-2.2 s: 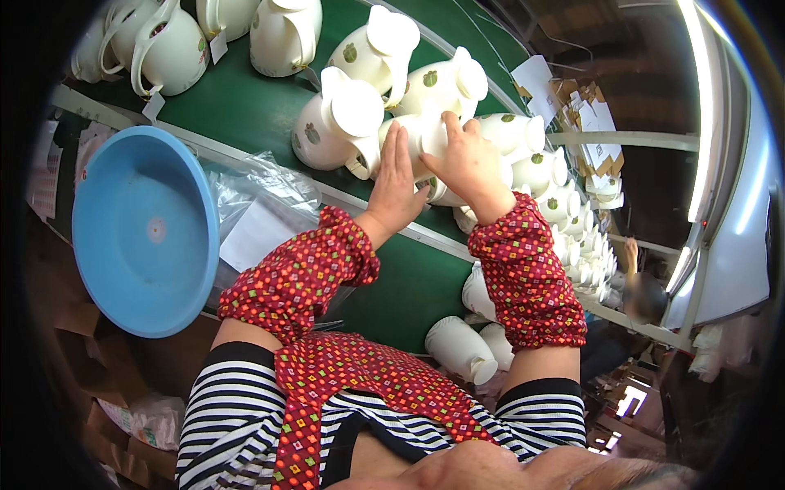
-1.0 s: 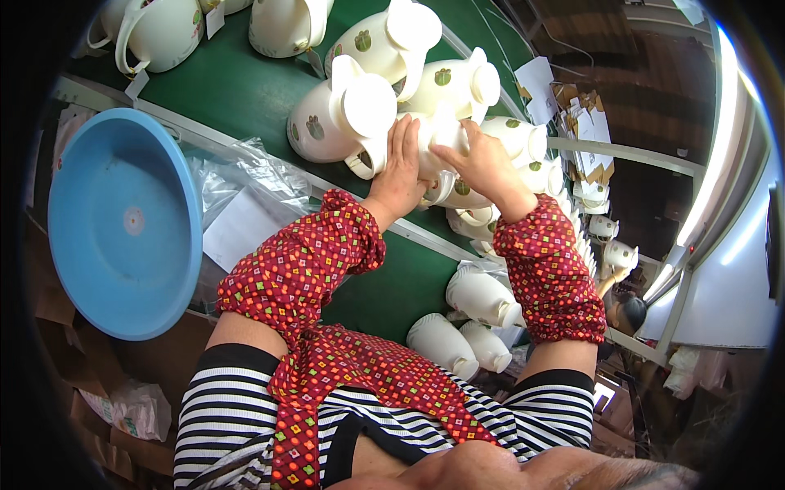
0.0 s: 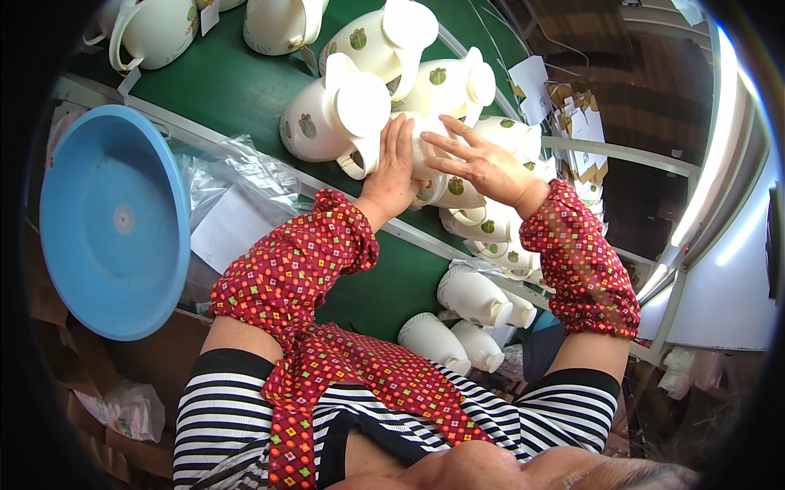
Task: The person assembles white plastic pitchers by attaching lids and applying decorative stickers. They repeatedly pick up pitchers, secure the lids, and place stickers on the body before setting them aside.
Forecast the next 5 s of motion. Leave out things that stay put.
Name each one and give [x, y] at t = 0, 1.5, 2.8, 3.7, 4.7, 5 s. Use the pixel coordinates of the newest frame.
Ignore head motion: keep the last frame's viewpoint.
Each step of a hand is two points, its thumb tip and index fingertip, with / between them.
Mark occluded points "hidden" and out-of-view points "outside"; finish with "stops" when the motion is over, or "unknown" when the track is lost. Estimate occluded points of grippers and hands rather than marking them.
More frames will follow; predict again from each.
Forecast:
left hand: [419, 181]/[411, 121] [416, 179]/[412, 123] [472, 162]/[469, 134] [471, 163]/[465, 146] stops
right hand: [461, 169]/[426, 157] [421, 156]/[447, 127] [483, 110]/[477, 74] [480, 108]/[471, 78] [475, 98]/[485, 76] [490, 118]/[475, 81]

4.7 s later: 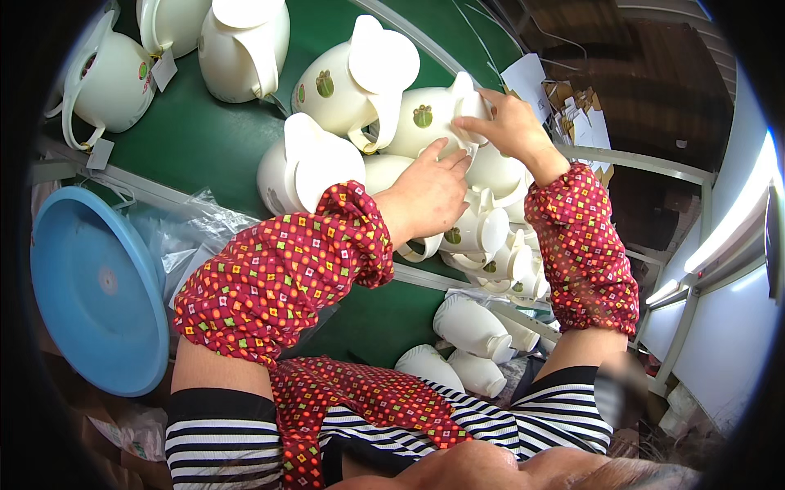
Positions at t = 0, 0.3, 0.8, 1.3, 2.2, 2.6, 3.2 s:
left hand: [462, 207]/[455, 184] [463, 210]/[459, 186] [461, 209]/[459, 181] [461, 208]/[459, 181] [420, 218]/[415, 173] [382, 162]/[359, 104] [358, 119]/[347, 66]
right hand: [464, 124]/[477, 93] [483, 147]/[463, 104] [465, 127]/[491, 97] [464, 148]/[472, 94] [373, 91]/[408, 37] [420, 97]/[380, 54] [369, 83]/[427, 57]

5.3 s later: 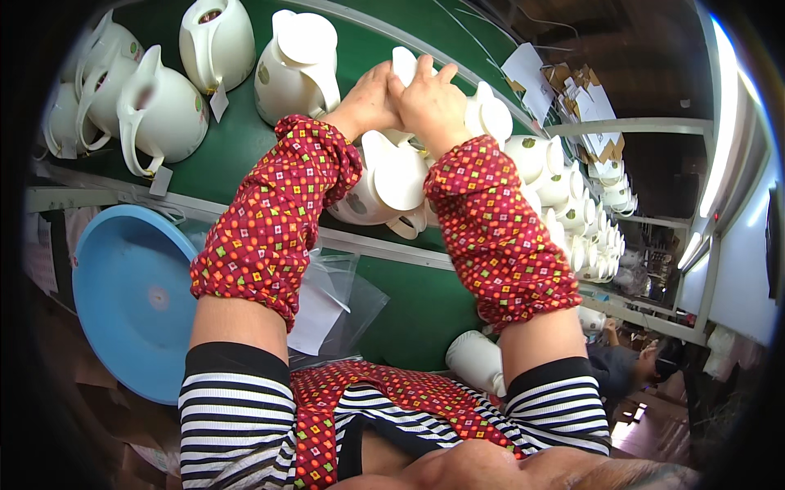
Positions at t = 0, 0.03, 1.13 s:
white round pitcher lid: [420, 77] [420, 79] [428, 94]
left hand: [411, 121]/[401, 67] [411, 122]/[401, 68] [390, 216]/[372, 150]
right hand: [389, 81]/[429, 65] [389, 84]/[430, 66] [397, 202]/[421, 153]

